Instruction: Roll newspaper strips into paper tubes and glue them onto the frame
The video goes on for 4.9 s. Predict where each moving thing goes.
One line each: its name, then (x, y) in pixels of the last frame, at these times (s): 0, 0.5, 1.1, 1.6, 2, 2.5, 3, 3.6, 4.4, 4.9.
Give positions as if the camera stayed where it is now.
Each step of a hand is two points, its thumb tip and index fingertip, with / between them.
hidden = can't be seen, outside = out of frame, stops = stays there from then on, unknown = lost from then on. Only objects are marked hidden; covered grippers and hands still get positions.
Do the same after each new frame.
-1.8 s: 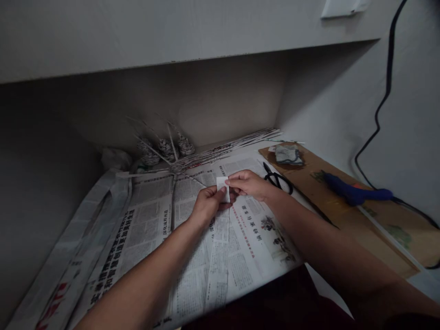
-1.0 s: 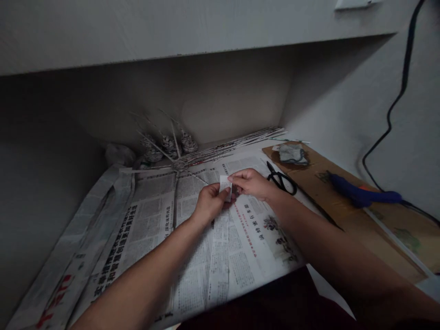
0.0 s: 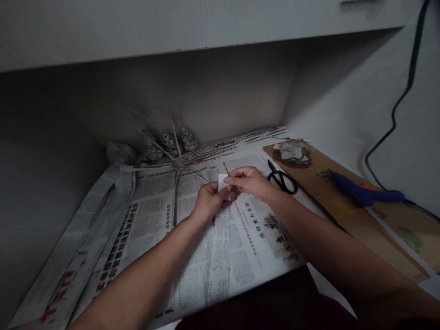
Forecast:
newspaper strip / paper tube: (223, 184) (224, 185) (224, 184) (225, 184) (227, 188) (230, 193) (231, 194) (233, 196) (234, 198) (235, 199)
left hand: (234, 186)/(235, 189) (234, 186)/(235, 190) (235, 186)/(234, 190) (235, 185)/(236, 191) (236, 185)/(239, 190) (241, 188)/(242, 194) (243, 190)/(243, 195) (245, 193)/(246, 197) stops

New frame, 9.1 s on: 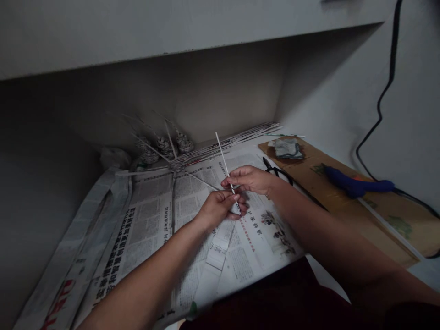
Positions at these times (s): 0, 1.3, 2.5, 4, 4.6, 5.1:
newspaper strip / paper tube: (235, 204) (237, 205) (227, 212) (226, 210) stops
left hand: (243, 195)/(246, 203) (242, 192)/(246, 201) (235, 208)/(238, 215) (233, 210)/(235, 215) stops

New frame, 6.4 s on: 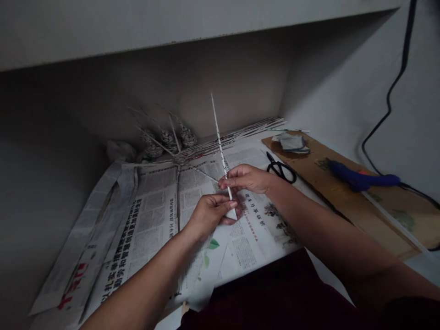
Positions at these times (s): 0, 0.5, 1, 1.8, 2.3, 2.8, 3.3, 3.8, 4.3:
newspaper strip / paper tube: (230, 192) (228, 189) (228, 185) (228, 178) (226, 172) (224, 169) (225, 165) (226, 161) (226, 160)

